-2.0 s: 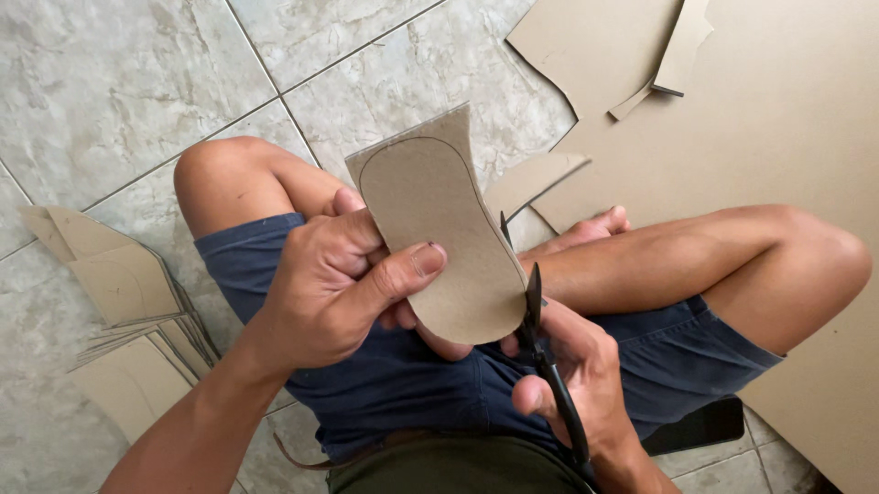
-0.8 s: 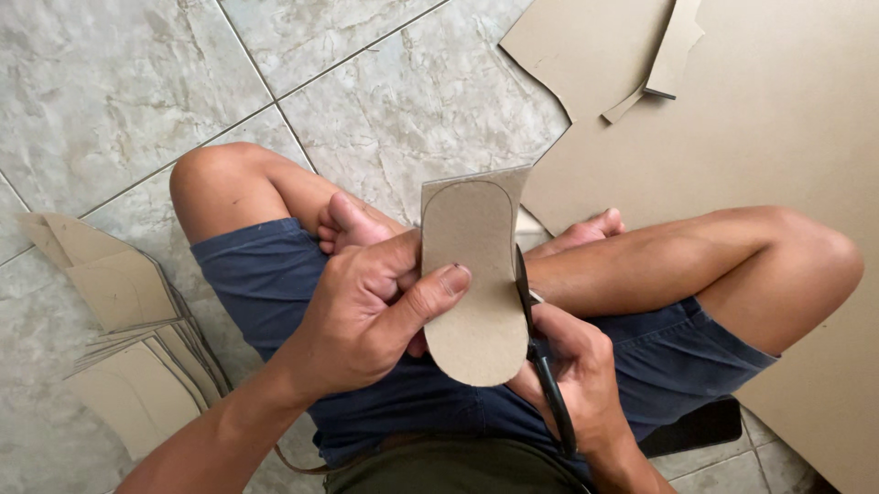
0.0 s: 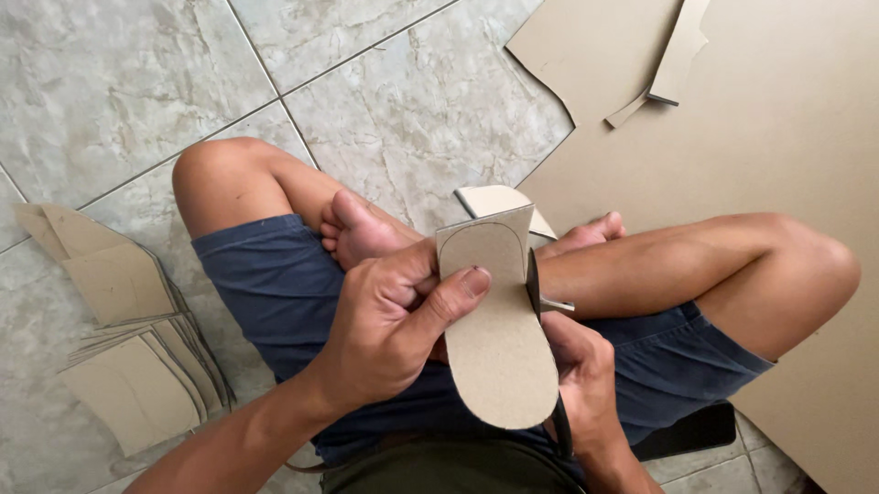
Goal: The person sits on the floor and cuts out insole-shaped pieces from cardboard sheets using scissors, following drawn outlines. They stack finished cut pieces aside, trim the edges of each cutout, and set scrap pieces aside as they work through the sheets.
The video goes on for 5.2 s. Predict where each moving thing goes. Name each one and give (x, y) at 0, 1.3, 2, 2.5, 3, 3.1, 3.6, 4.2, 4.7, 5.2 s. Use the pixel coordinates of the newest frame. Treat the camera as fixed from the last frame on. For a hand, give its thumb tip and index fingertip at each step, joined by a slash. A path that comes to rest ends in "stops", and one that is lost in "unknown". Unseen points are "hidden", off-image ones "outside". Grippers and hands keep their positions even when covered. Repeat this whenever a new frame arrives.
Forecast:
black scissors: (541, 322) (534, 348) (525, 352) (535, 332) (530, 328) (529, 336) (527, 338) (530, 344) (517, 338) (536, 331)
cardboard insole with dark backing: (494, 318) (479, 374) (437, 384) (417, 303) (415, 309) (408, 301) (401, 292) (402, 279) (390, 259) (393, 245)
cardboard piece with traced insole outline: (497, 202) (498, 242) (481, 262) (465, 206) (473, 213) (466, 210) (480, 223) (479, 231) stops
left hand: (478, 282)/(496, 268) (480, 318)/(488, 327) (466, 331)/(466, 344) (481, 302)/(495, 301) (462, 291)/(476, 301) (452, 291)/(459, 288) (453, 288)/(458, 276) (454, 296)/(453, 301) (444, 289)/(438, 299) (444, 271)/(438, 284)
right hand: (512, 364)/(514, 339) (506, 365)/(503, 322) (496, 382)/(496, 347) (512, 384)/(500, 334) (514, 380)/(494, 315) (509, 379)/(487, 324) (507, 385)/(489, 326) (530, 396)/(494, 320) (515, 395)/(488, 335) (523, 378)/(506, 343)

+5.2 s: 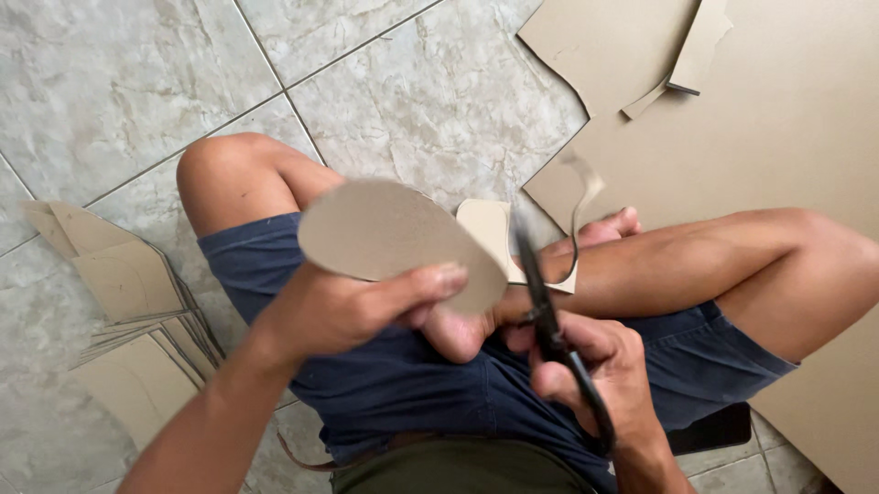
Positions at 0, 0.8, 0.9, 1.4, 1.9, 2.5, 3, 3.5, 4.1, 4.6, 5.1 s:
black scissors: (549, 333) (562, 296) (556, 304) (571, 285) (614, 288) (577, 296) (567, 277) (576, 276) (600, 274) (577, 282) (560, 335)
cardboard insole with dark backing: (401, 247) (500, 278) (507, 284) (492, 275) (539, 257) (536, 264) (464, 205) (447, 72) stops
cardboard piece with traced insole outline: (485, 233) (485, 233) (485, 233) (485, 233) (485, 233) (485, 233) (485, 233) (485, 233) (478, 194) (477, 259) (506, 335)
left hand: (454, 273)/(448, 287) (474, 261)/(504, 237) (487, 267)/(513, 248) (480, 268)/(502, 258) (486, 253)/(500, 204) (527, 277)/(538, 236) (450, 214)/(458, 134) (484, 144)/(450, 73) (468, 183)/(474, 158) (466, 206)/(482, 185) (506, 256)/(508, 258)
right hand: (536, 383)/(517, 344) (522, 316)/(525, 291) (518, 318)/(523, 294) (544, 298)/(539, 298) (554, 304)/(551, 271) (574, 293)/(512, 278) (560, 279)/(523, 279) (556, 286)/(532, 280) (583, 282)/(559, 275) (567, 317)/(535, 313) (529, 323)/(524, 255)

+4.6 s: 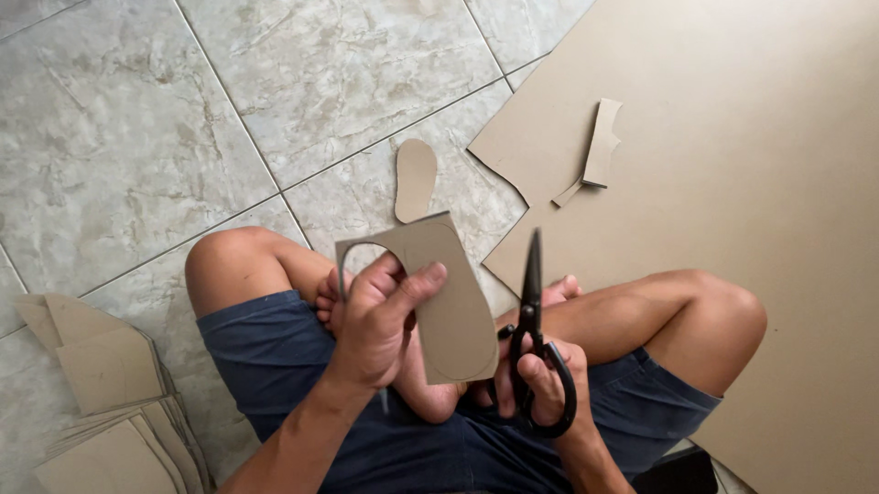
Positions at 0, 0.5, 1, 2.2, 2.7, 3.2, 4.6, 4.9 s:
black scissors: (532, 333) (523, 381) (516, 378) (509, 381) (502, 381) (500, 380) (509, 366) (504, 368)
cardboard piece with traced insole outline: (446, 299) (469, 352) (467, 361) (440, 383) (422, 393) (398, 386) (401, 323) (394, 315)
left hand: (437, 272)/(448, 256) (469, 307)/(472, 310) (470, 315)/(478, 315) (467, 334)/(477, 341) (455, 347)/(419, 358) (455, 341)/(440, 359) (448, 316)/(448, 320) (445, 314)/(450, 316)
right hand: (526, 363)/(500, 365) (495, 371)/(487, 316) (491, 376)/(488, 343) (479, 390)/(477, 347) (475, 402)/(473, 372) (480, 412)/(473, 380) (498, 393)/(476, 357) (500, 402)/(473, 362)

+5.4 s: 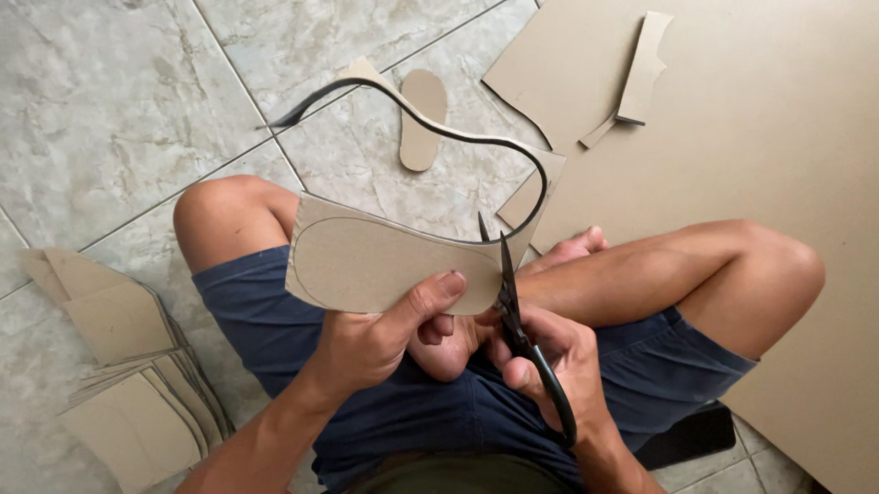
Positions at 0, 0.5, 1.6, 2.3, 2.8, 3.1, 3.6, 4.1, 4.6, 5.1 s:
black scissors: (516, 329) (515, 334) (516, 342) (524, 357) (532, 348) (531, 344) (524, 352) (517, 355) (515, 350) (533, 332)
cardboard piece with traced insole outline: (391, 263) (392, 254) (420, 232) (444, 272) (464, 302) (471, 315) (466, 339) (456, 364) (444, 372) (427, 298)
thin curved cardboard scrap: (439, 129) (477, 131) (563, 201) (636, 361) (660, 313) (601, 379) (615, 364) (588, 349) (548, 302) (556, 285)
left hand: (452, 281)/(455, 292) (452, 287)/(447, 297) (430, 252)/(434, 274) (452, 292)/(443, 331) (448, 282)/(462, 293) (456, 287)/(474, 292) (455, 299)/(470, 314) (458, 324)/(458, 352) (453, 334)/(477, 338) (470, 299)/(486, 271)
right hand: (512, 371)/(485, 324) (513, 379)/(489, 336) (505, 377)/(489, 338) (485, 368)/(490, 344) (497, 370)/(496, 333) (493, 359)/(493, 341) (498, 362)/(496, 356) (488, 374)/(486, 351) (492, 381)/(484, 340) (508, 374)/(505, 334)

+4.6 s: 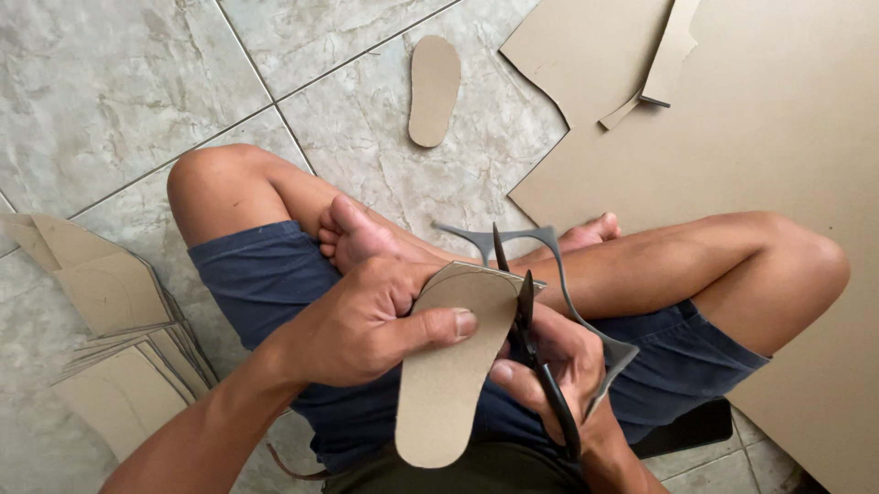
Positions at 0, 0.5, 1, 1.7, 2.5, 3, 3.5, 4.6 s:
black scissors: (525, 340) (543, 323) (539, 320) (527, 335) (517, 338) (520, 350) (551, 345) (802, 372)
cardboard piece with traced insole outline: (453, 364) (437, 287) (425, 297) (404, 283) (394, 278) (386, 278) (387, 277) (750, 229)
thin curved cardboard scrap: (566, 295) (575, 278) (563, 259) (572, 308) (531, 283) (455, 224) (489, 189) (542, 220)
left hand: (465, 325)/(489, 329) (485, 290)/(501, 259) (465, 289)/(481, 282) (449, 290)/(458, 274) (436, 289)/(435, 296) (427, 293)/(442, 293) (415, 305)/(449, 287) (501, 237)/(504, 237)
right hand: (500, 372)/(492, 329) (516, 365)/(513, 322) (529, 375)/(495, 300) (512, 387)/(490, 332) (516, 401)/(493, 347) (512, 418)/(511, 372) (524, 386)/(532, 367) (618, 327)/(663, 333)

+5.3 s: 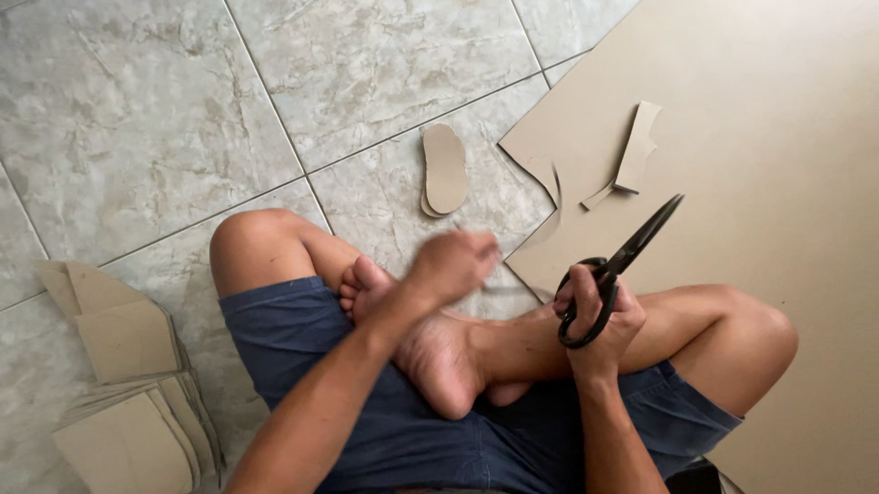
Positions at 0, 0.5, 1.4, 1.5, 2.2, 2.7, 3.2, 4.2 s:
black scissors: (608, 274) (563, 268) (550, 264) (552, 264) (528, 266) (517, 269) (506, 286) (558, 316)
thin curved cardboard scrap: (529, 254) (428, 139) (300, 46) stops
cardboard sheet with two insole outlines: (124, 446) (124, 446) (124, 446) (124, 446) (124, 446) (124, 446) (120, 435) (478, 256)
left hand: (500, 250)/(491, 251) (413, 177)/(407, 172) (368, 112)/(377, 161) (374, 124)/(382, 177) (298, 260)/(295, 250) (188, 431)/(114, 425) (185, 406)/(98, 391) (443, 282)/(450, 276)
right hand: (578, 268)/(569, 279) (535, 272)/(536, 273) (525, 262)/(532, 285) (529, 260)/(533, 286) (504, 289)/(525, 256) (502, 300)/(514, 288) (490, 308)/(495, 300) (564, 317)/(529, 324)

